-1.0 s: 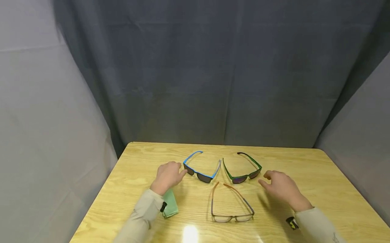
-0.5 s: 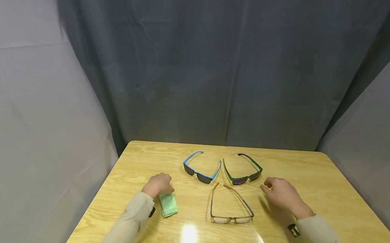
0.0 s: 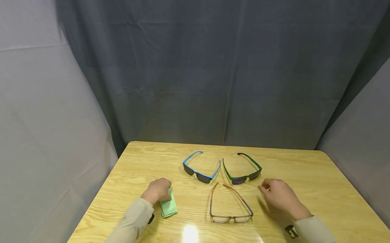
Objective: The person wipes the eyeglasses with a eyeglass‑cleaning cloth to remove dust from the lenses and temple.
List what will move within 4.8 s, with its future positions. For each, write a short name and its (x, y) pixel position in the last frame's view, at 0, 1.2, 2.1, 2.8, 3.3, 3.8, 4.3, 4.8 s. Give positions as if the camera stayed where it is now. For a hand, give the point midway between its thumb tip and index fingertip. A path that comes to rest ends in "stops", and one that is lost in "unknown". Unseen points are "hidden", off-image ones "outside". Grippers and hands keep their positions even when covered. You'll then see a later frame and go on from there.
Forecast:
clear-lens eyeglasses with orange temples: (232, 217) (232, 217) (232, 217) (230, 218) (227, 216) (225, 211) (228, 196) (230, 184)
light green cleaning cloth: (169, 204) (171, 205) (181, 190) (183, 191) (183, 191) (183, 192) (185, 189) (189, 183)
left hand: (177, 192) (180, 194) (187, 179) (188, 182) (188, 183) (188, 184) (190, 180) (193, 176)
right hand: (264, 187) (256, 199) (254, 212) (252, 215) (250, 212) (249, 207) (253, 194) (255, 188)

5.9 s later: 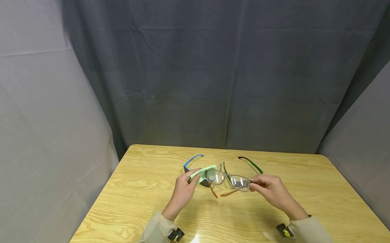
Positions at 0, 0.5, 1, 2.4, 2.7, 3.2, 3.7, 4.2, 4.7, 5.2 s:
clear-lens eyeglasses with orange temples: (229, 176) (225, 174) (227, 174) (230, 179) (231, 177) (231, 177) (234, 179) (236, 181) stops
light green cleaning cloth: (203, 173) (204, 171) (206, 172) (218, 180) (215, 177) (221, 177) (225, 177) (229, 179) stops
left hand: (207, 170) (208, 171) (210, 175) (225, 185) (221, 182) (229, 182) (233, 183) (235, 185) (234, 190) (235, 186)

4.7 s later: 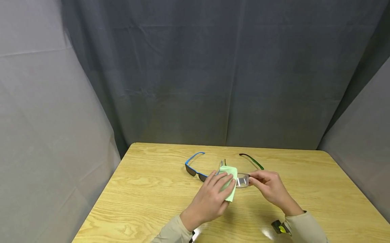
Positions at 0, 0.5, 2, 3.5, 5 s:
clear-lens eyeglasses with orange temples: (240, 179) (239, 180) (210, 182) (222, 174) (231, 171)
light green cleaning cloth: (230, 180) (230, 178) (237, 179) (232, 185) (205, 173)
left hand: (235, 187) (236, 183) (243, 185) (235, 186) (214, 167)

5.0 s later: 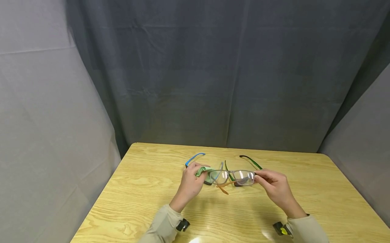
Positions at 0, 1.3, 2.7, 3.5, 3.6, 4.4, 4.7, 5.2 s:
clear-lens eyeglasses with orange temples: (232, 172) (229, 176) (229, 182) (229, 186) (229, 186) (227, 183) (227, 182) hidden
right hand: (258, 174) (255, 177) (254, 175) (249, 178) (249, 178) stops

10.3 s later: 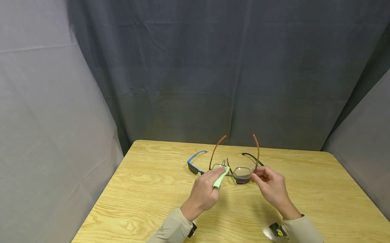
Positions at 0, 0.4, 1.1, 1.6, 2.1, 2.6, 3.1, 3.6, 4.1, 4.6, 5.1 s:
clear-lens eyeglasses with orange temples: (232, 175) (233, 177) (235, 179) (235, 179) (237, 179) (240, 179) (237, 179) (242, 179) (242, 180) (210, 178) (210, 179)
light green cleaning cloth: (222, 178) (226, 181) (229, 185) (229, 183) (231, 184) (232, 185) (230, 183) (234, 186) (235, 183) (238, 184) (238, 187)
left hand: (226, 176) (229, 178) (233, 182) (233, 184) (234, 183) (235, 185) (234, 182) (238, 187) (239, 183) (242, 183) (243, 185)
right hand: (255, 172) (251, 174) stops

